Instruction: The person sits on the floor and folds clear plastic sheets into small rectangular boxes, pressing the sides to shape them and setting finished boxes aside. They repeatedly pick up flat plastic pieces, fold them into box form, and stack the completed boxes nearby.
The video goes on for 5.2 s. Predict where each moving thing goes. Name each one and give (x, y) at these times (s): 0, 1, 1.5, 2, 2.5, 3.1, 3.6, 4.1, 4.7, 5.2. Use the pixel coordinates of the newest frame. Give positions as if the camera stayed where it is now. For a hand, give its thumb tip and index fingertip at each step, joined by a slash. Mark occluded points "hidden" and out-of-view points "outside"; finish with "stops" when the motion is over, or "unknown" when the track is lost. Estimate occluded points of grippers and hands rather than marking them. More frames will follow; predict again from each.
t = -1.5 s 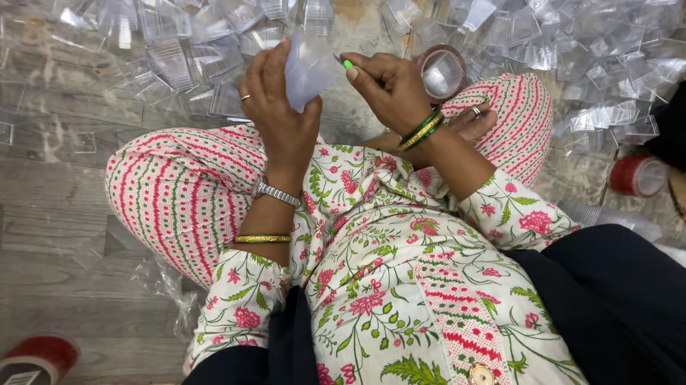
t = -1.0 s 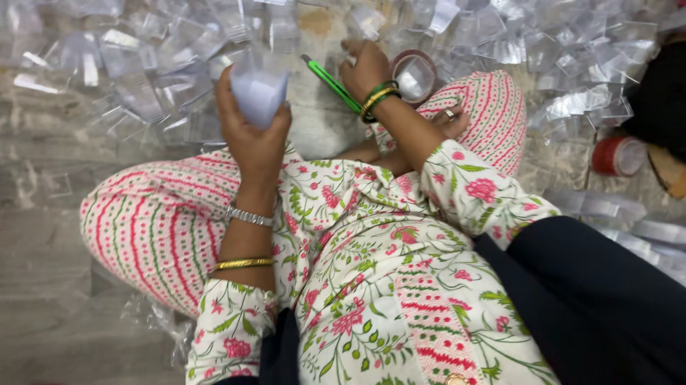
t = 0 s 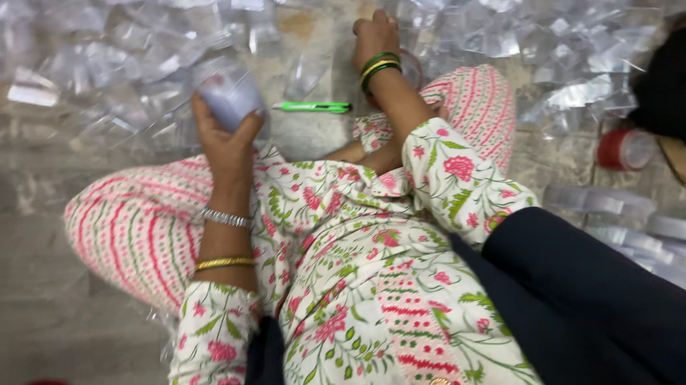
tall stack of clear plastic boxes: (228, 94) (247, 115) (240, 121) (245, 125) (261, 118) (276, 136) (280, 138) (258, 131) stops
left hand: (256, 116)/(217, 80) (261, 119)/(247, 89) (248, 127)/(253, 102) (247, 121)/(251, 96) (214, 97)/(273, 95) (238, 105)/(266, 107) (251, 108)/(262, 110) (221, 103)/(264, 92) (226, 100)/(263, 89) (226, 101)/(264, 88)
right hand: (362, 37)/(351, 19) (335, 54)/(335, 40) (404, 45)/(405, 33) (372, 61)/(372, 51) (332, 69)/(329, 53) (350, 51)/(344, 40) (355, 43)/(351, 35) (411, 51)/(411, 47) (318, 74)/(315, 64) (353, 49)/(350, 40)

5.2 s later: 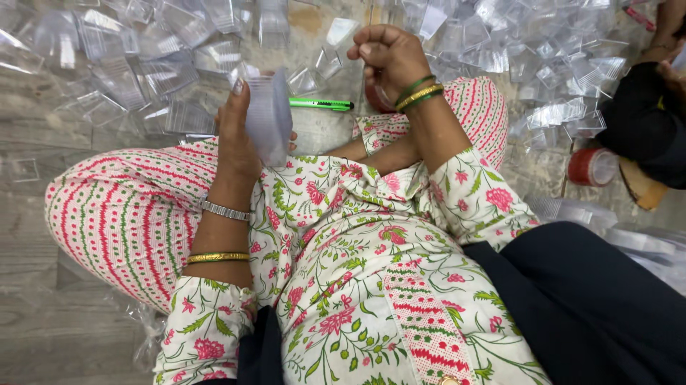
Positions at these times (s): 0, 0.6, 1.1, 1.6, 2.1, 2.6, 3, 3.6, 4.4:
tall stack of clear plastic boxes: (268, 115) (296, 134) (303, 130) (382, 135) (424, 153) hidden hidden hidden hidden
small clear plastic box: (303, 80) (303, 80) (303, 80) (303, 80) (303, 80) (303, 80) (303, 80) (303, 80) (284, 78)
left hand: (238, 84)/(273, 76) (272, 103)/(280, 113) (258, 97)/(289, 66) (267, 129)/(321, 103) (176, 149)/(239, 137) (184, 141)/(223, 130) (190, 139)/(209, 123) (180, 79)/(188, 76) (213, 88)/(199, 82)
right hand: (362, 47)/(359, 38) (350, 84)/(344, 79) (348, 111)/(334, 67) (410, 101)/(367, 94) (465, 125)/(417, 103) (468, 205)/(472, 189) (470, 215)/(478, 211) (321, 53)/(321, 43) (292, 80)/(291, 66)

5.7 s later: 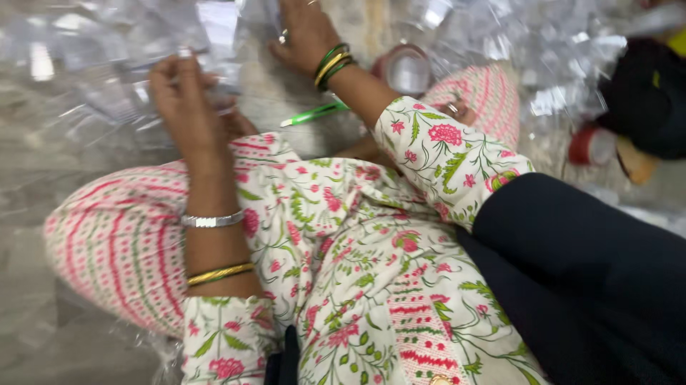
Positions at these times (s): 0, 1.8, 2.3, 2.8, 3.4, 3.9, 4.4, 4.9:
small bunch of nested clear plastic boxes: (214, 88) (218, 88) (227, 94) (241, 97) (260, 117) (314, 137) (320, 148) (322, 138)
short stack of clear plastic boxes: hidden (316, 87) (316, 87) (316, 87) (323, 75) (357, 116) (370, 124) (373, 118)
left hand: (184, 55)/(181, 58) (194, 58)/(195, 64) (211, 65)/(206, 72) (222, 58)/(230, 70) (263, 80)/(263, 85) (347, 156)/(332, 99) (355, 168)/(340, 107) (354, 161)/(333, 115)

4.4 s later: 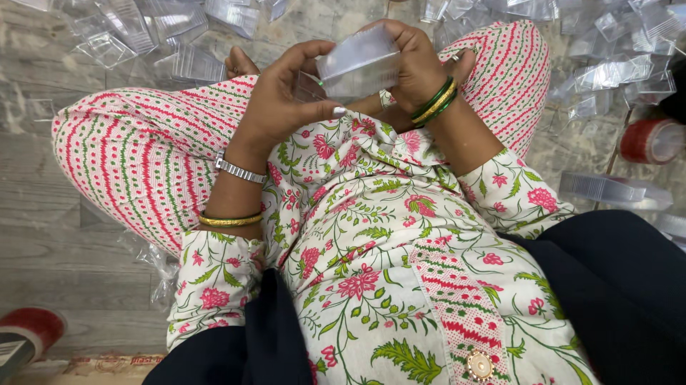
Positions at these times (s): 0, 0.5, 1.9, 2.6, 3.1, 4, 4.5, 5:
small bunch of nested clear plastic boxes: (307, 88) (312, 80) (308, 88) (307, 89) (306, 86) (308, 88) (308, 89) (296, 74)
short stack of clear plastic boxes: (359, 64) (364, 59) (370, 58) (370, 59) (380, 54) (381, 59) (408, 46) outside
left hand: (341, 113)/(332, 47) (344, 108)/(326, 56) (333, 97)/(325, 54) (333, 88)/(329, 66) (327, 82)/(328, 67) (331, 83)/(329, 71) (327, 82)/(324, 62) (308, 79)/(306, 58)
right hand: (367, 53)/(361, 36) (373, 53)/(364, 37) (375, 56)/(372, 28) (382, 45)/(380, 30) (386, 55)/(388, 24) (385, 66)/(388, 30) (406, 34)/(403, 16) outside

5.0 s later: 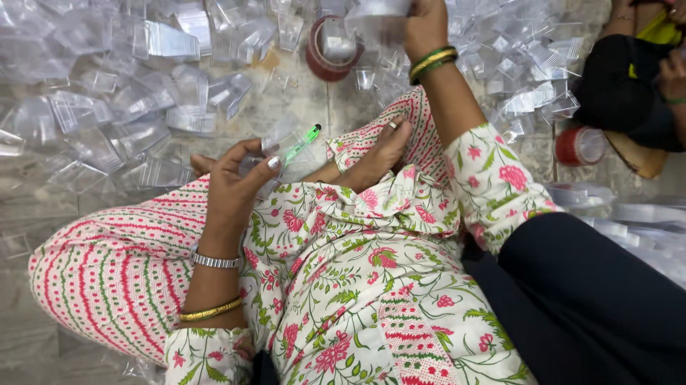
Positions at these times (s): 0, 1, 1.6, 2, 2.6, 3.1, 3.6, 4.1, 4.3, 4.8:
small bunch of nested clear plastic boxes: (263, 160) (264, 155) (269, 149) (269, 148) (269, 146) (268, 146) (264, 144) (269, 143) (270, 138) (272, 149)
short stack of clear plastic boxes: (378, 19) (362, 54) (364, 65) (358, 76) (358, 76) (357, 74) (383, 6) (375, 39) (351, 84) (314, 117)
left hand: (274, 162)/(269, 144) (270, 160)/(263, 143) (271, 158)/(262, 141) (270, 158)/(263, 140) (269, 157)/(262, 140) (269, 156)/(263, 140) (266, 157)/(262, 142) (271, 151)/(263, 136) (275, 146)/(268, 134) (297, 152)/(281, 136)
right hand: (383, 15)/(380, 3) (364, 52)/(365, 30) (367, 49)/(372, 37) (359, 69)/(370, 53) (357, 65)/(370, 55) (369, 60)/(375, 50) (395, 3)/outside (390, 18)/(378, 12) (355, 74)/(346, 59) (323, 100)/(319, 92)

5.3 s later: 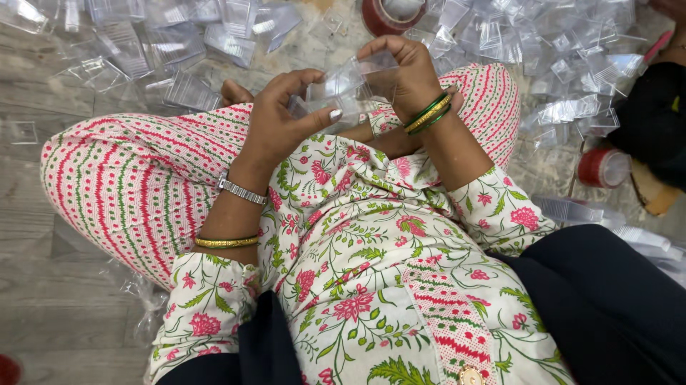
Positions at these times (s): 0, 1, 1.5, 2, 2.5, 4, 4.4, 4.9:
small bunch of nested clear plastic boxes: (313, 102) (283, 96) (252, 78) (253, 77) (199, 62) (197, 38) (255, 64) (251, 63)
short stack of clear plastic boxes: (367, 75) (387, 57) hidden hidden hidden hidden hidden hidden
left hand: (335, 117)/(322, 77) (286, 71)/(283, 63) (223, 38)/(242, 47) (230, 37)/(244, 47) (153, 45)/(165, 37) (156, 17)/(172, 22) (233, 17)/(243, 32) (239, 26)/(246, 44)
right hand: (367, 77)/(363, 56) (388, 49)/(385, 38) (340, 54)/(342, 41) outside (343, 60)/(322, 26) (261, 23)/(256, 10) (312, 16)/outside (324, 65)/(318, 57)

